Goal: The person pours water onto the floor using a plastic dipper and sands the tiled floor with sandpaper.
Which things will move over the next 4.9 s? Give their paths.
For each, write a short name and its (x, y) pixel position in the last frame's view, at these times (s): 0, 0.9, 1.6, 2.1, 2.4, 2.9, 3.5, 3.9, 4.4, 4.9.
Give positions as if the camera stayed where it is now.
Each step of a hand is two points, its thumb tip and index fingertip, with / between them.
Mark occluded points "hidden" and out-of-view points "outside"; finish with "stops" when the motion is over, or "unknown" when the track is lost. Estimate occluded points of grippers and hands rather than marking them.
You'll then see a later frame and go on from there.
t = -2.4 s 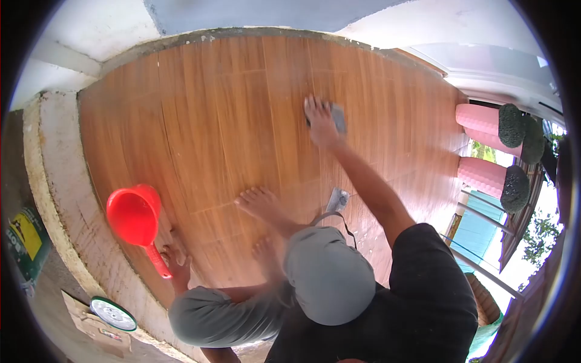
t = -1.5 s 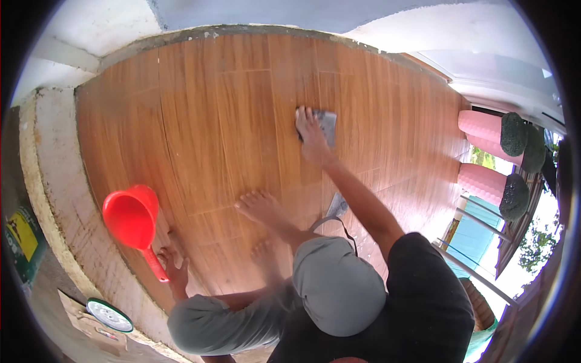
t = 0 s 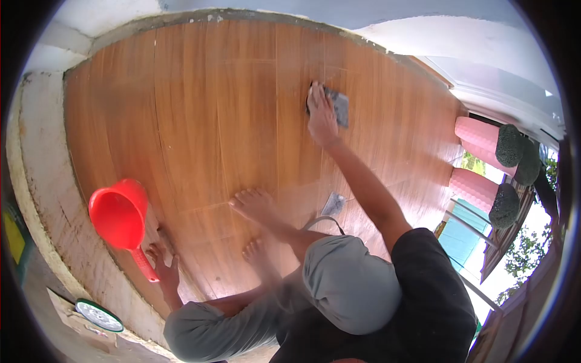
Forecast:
black sandpaper sheet: (330, 106) (342, 109) (315, 95) (306, 54) (305, 64) (305, 73) (313, 89) (296, 78) (291, 75) (310, 58)
left hand: (175, 258)/(151, 244) (168, 297)/(163, 294) (315, 105)/(312, 86) (307, 75)/(319, 62) (306, 84)/(316, 70) (306, 87)/(318, 76) (314, 96)/(328, 84) (297, 94)/(310, 80) (293, 91)/(305, 77) (307, 77)/(316, 65)
right hand: (316, 104)/(311, 84) (351, 109)/(346, 98) (357, 166)/(357, 162) (359, 213)/(367, 219) (368, 212)/(374, 217) (360, 214)/(371, 217) stops

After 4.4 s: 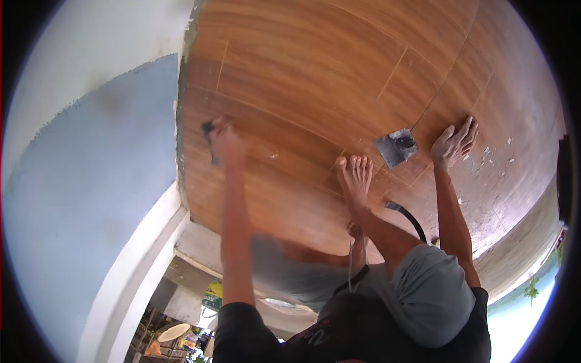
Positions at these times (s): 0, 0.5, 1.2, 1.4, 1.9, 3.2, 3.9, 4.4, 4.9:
black sandpaper sheet: (215, 141) (202, 121) (222, 146) (265, 189) (239, 185) (290, 214) (317, 210) (319, 205) (250, 201)
left hand: (235, 131)/(226, 114) (223, 118)/(213, 104) (239, 144)/(227, 125) (275, 182)/(264, 167) (265, 178)/(249, 166) (304, 207)/(292, 198) (341, 212)/(333, 196) (343, 210)/(333, 194) (267, 195)/(251, 184)

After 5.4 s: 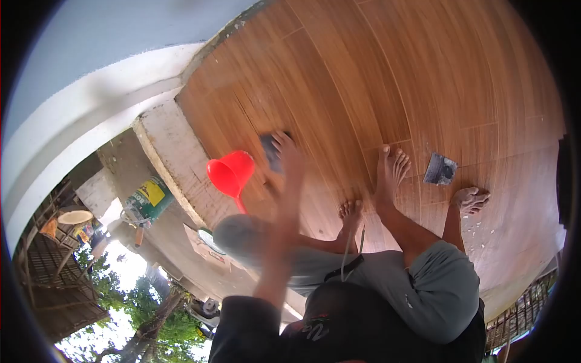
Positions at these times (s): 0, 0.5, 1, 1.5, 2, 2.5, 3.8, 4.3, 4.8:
black sandpaper sheet: (274, 151) (285, 172) (267, 161) (289, 155) (229, 103) (213, 117) (200, 106) (201, 105) (187, 103)
left hand: (292, 146)/(277, 132) (298, 168)/(286, 156) (280, 152)/(266, 141) (309, 152)/(297, 136) (253, 99)/(242, 86) (225, 110)/(212, 101) (211, 100)/(203, 90) (213, 99)/(206, 90) (196, 95)/(191, 93)
right hand: (384, 161)/(390, 142) (386, 152)/(388, 145) (386, 155)/(387, 150) (384, 151)/(390, 144) (382, 147)/(394, 145) (381, 142)/(398, 147) unknown

